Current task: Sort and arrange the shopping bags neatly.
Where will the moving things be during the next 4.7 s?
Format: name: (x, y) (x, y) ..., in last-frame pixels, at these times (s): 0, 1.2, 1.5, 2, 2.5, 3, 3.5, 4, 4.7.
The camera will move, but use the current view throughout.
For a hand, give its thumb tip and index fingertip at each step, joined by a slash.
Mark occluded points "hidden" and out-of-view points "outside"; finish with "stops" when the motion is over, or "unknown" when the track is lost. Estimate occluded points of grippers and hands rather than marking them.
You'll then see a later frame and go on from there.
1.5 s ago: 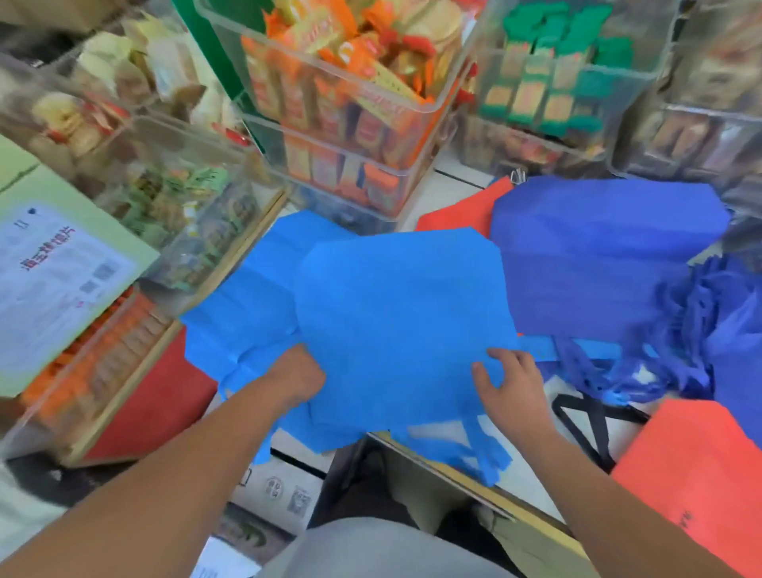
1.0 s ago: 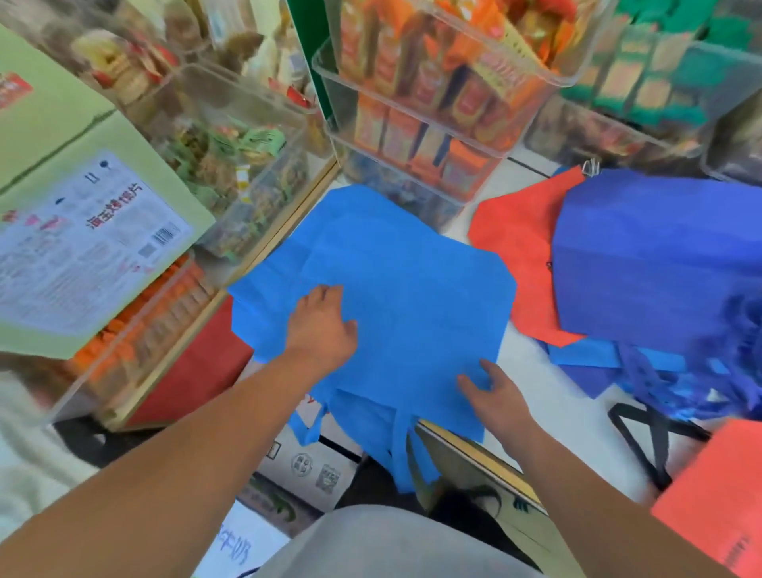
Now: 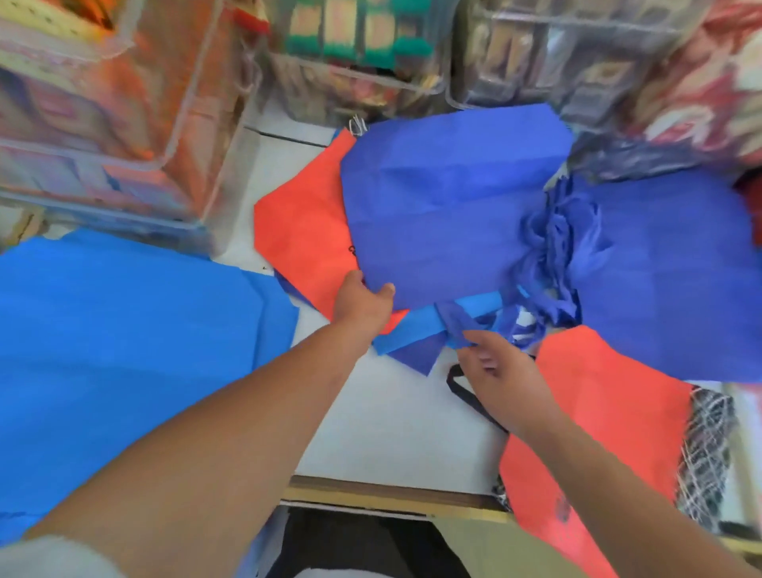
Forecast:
dark blue shopping bag: (446, 203) (639, 216) (680, 303) (649, 277) (646, 281) (632, 284) stops
red printed shopping bag: (613, 429) (613, 429) (613, 429) (613, 429) (613, 429) (639, 478) (584, 478) (577, 485) (506, 485)
left hand: (391, 287)/(378, 283) (533, 346)/(537, 328) (598, 377)/(590, 360) (619, 383)/(601, 369) (567, 445)/(529, 414) (540, 465)/(523, 427) (486, 472)/(470, 423) (491, 460)/(480, 424) (433, 403)/(443, 376)
right hand: (464, 355)/(463, 339) (640, 343)/(687, 305) (686, 386)/(724, 348) (642, 349)/(676, 311) (605, 369)/(614, 345) (626, 465)/(659, 450) (596, 491)/(627, 474) (626, 548)/(679, 534) (522, 409)/(539, 387)

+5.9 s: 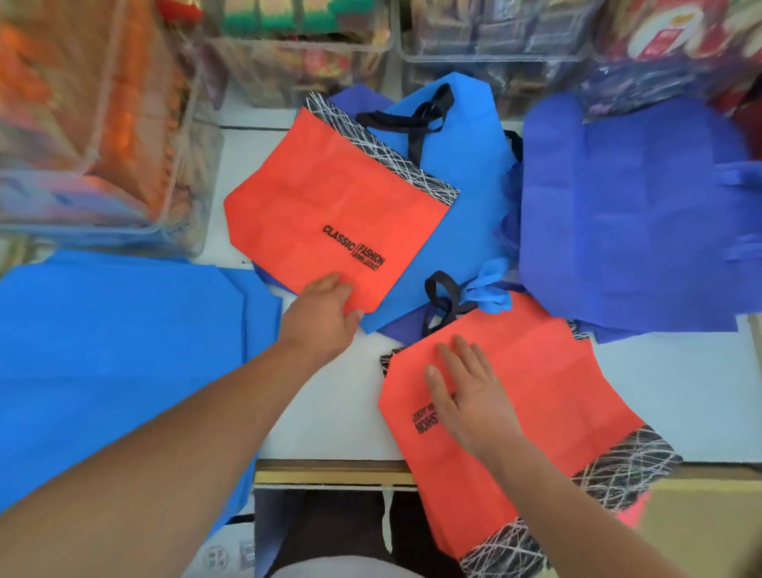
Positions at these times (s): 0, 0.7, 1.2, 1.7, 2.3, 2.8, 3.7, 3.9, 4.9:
red printed shopping bag: (339, 209) (347, 227) (516, 403) (510, 428) (521, 459) (505, 452) (530, 450) (530, 440) (530, 440)
light blue shopping bag: (464, 197) (464, 197) (464, 197) (464, 197) (464, 197) (464, 197) (464, 197) (464, 197) (336, 215)
left hand: (356, 312)/(348, 289) (359, 301)/(357, 306) (578, 572)/(553, 524) (410, 426)/(402, 428) (454, 527)/(434, 550) (408, 510)/(405, 528) (459, 512)/(451, 492) (427, 469)/(418, 470) (280, 315)/(282, 329)
right hand: (432, 372)/(438, 345) (465, 340)/(461, 318) (575, 464)/(579, 426) (580, 460)/(601, 408) (599, 439)/(627, 387) (657, 467)/(657, 467) (602, 480)/(612, 420) (492, 438)/(492, 391) (450, 370)/(457, 342)

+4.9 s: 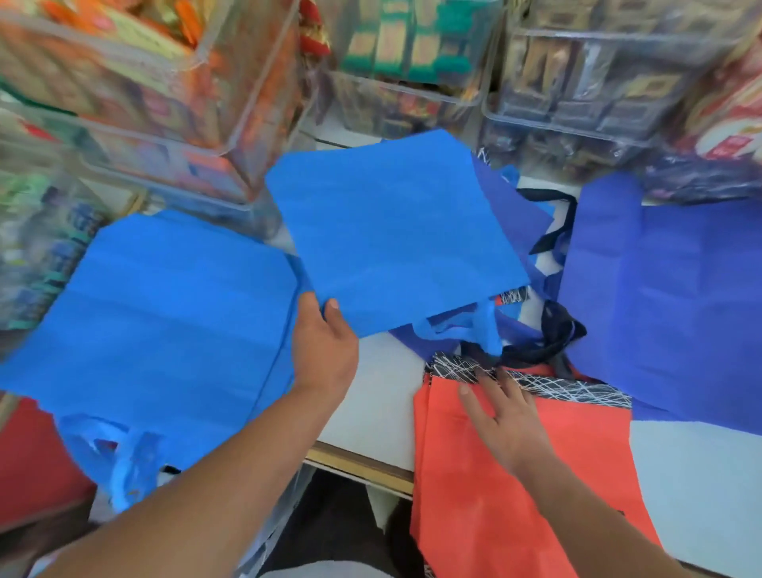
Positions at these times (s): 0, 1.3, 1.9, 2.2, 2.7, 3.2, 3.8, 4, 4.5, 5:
light blue shopping bag: (393, 232) (170, 331) (184, 334) stops
dark blue shopping bag: (514, 214) (514, 214) (425, 236) (416, 235) (410, 289) (682, 268) (630, 290) (632, 303) (652, 318) (666, 324)
left hand: (330, 302)/(328, 313) (260, 389)/(259, 360) (415, 324)/(413, 326) (385, 292)/(388, 303) (427, 380)/(435, 393) (543, 365)/(530, 363) (541, 394)/(531, 383) (510, 421)/(498, 402) (488, 444)/(481, 411) (490, 439)/(482, 410)
right hand: (463, 393)/(474, 372) (301, 371)/(309, 357) (478, 398)/(484, 374) (493, 393)/(496, 367) (490, 317)/(509, 269) (750, 384)/outside (592, 361)/(616, 328) (577, 382)/(594, 344) (666, 434)/(660, 404) (532, 335)/(586, 309)

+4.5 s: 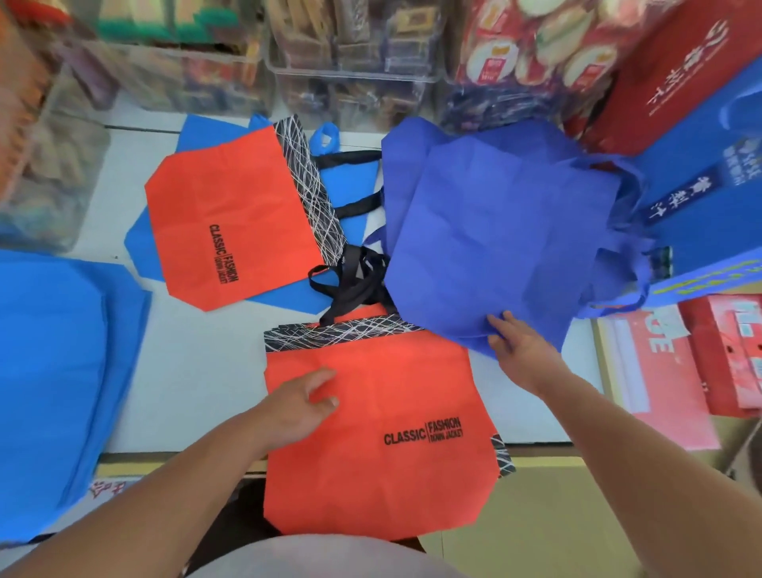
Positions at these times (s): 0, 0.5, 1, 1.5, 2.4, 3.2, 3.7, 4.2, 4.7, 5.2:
dark blue shopping bag: (500, 244) (497, 244) (491, 240) (479, 222) (491, 223) stops
red printed shopping bag: (238, 214) (238, 214) (238, 214) (238, 214) (235, 211) (247, 359) (348, 440) (400, 437) (378, 420) (378, 420)
light blue shopping bag: (348, 188) (348, 188) (348, 188) (348, 188) (348, 188) (348, 188) (348, 188) (348, 188) (248, 218) (233, 202)
left hand: (337, 398)/(334, 369) (338, 393)/(336, 368) (336, 394)/(334, 367) (343, 393)/(337, 365) (215, 280)/(170, 276) (225, 453)/(232, 463) (240, 470)/(227, 471) (283, 466)/(285, 462) (254, 309)/(243, 281) (204, 266)/(213, 265)
right hand: (496, 341)/(492, 317) (355, 283)/(406, 247) (382, 300)/(386, 275) (427, 313)/(446, 278) (290, 336)/(315, 310) (332, 355)/(352, 341) (447, 437)/(446, 388) (308, 427)/(320, 382) (295, 359)/(316, 340) (300, 329)/(315, 325)

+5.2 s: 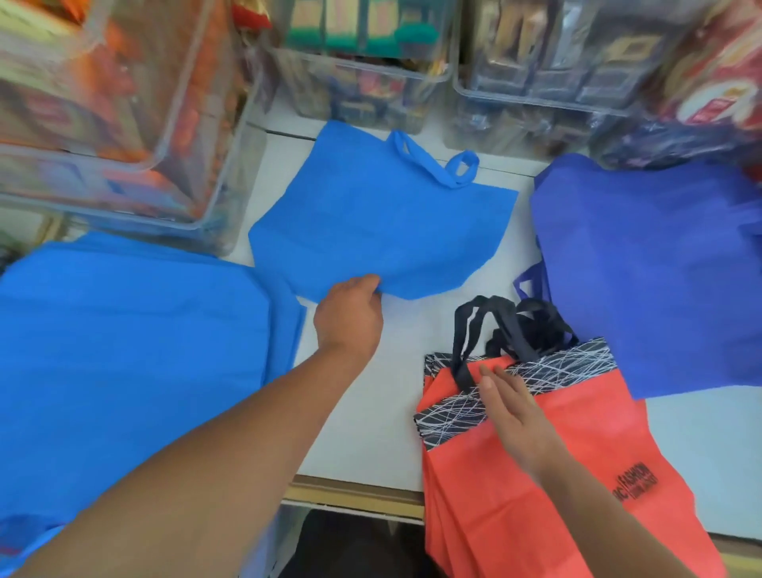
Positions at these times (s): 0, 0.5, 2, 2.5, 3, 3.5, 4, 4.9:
red printed shopping bag: (560, 477) (560, 477) (560, 477) (560, 477) (557, 506) (515, 497) (408, 469) (397, 252)
light blue shopping bag: (381, 220) (480, 385) (174, 386) (123, 376) stops
left hand: (371, 293)/(375, 291) (405, 488)/(442, 439) outside (266, 480)/(263, 430) (508, 574)/(444, 495) (465, 557)/(434, 518) (341, 568)/(284, 491) (417, 380)/(411, 339)
right hand: (485, 381)/(474, 368) (576, 365)/(636, 303) (215, 450)/(245, 406) (328, 465)/(328, 443) (655, 515)/(683, 482) (615, 519)/(630, 475) (510, 482)/(522, 415) (485, 358)/(488, 342)

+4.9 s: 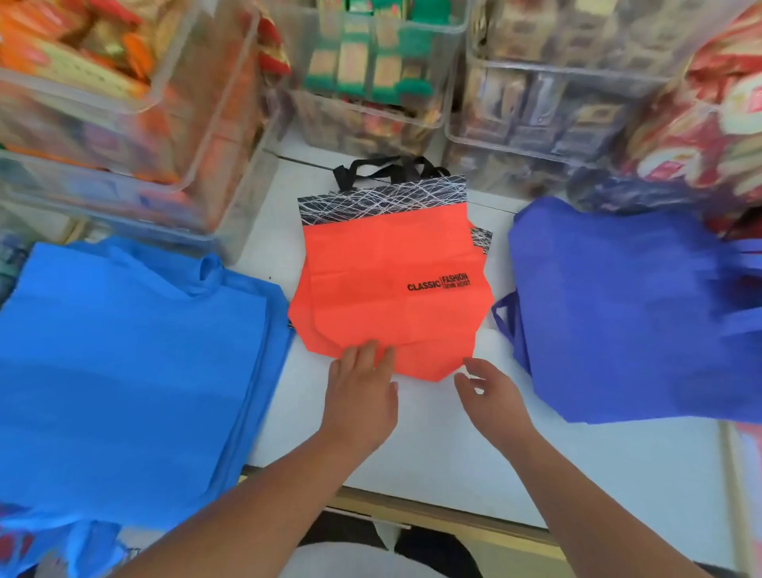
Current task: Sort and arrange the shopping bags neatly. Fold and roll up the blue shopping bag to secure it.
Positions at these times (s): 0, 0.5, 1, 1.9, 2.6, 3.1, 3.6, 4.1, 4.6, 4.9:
dark blue shopping bag: (619, 310) (619, 310) (608, 312) (502, 353) (508, 381) (498, 381) (485, 408) (461, 421) stops
left hand: (396, 389)/(393, 353) (432, 354)/(408, 334) (564, 388)/(551, 395) (500, 518)/(508, 526) (410, 439)/(400, 404) (409, 440)/(411, 424) (409, 465)/(409, 465) (371, 455)/(351, 446) (426, 456)/(422, 409) (419, 463)/(415, 414)
right hand: (458, 374)/(463, 360) (539, 393)/(530, 381) (656, 453)/(645, 434) (461, 470)/(470, 420) (530, 463)/(538, 438) (512, 444)/(510, 409) (574, 522)/(557, 513) (583, 466)/(578, 454) (554, 450)/(574, 410) (473, 456)/(475, 423)

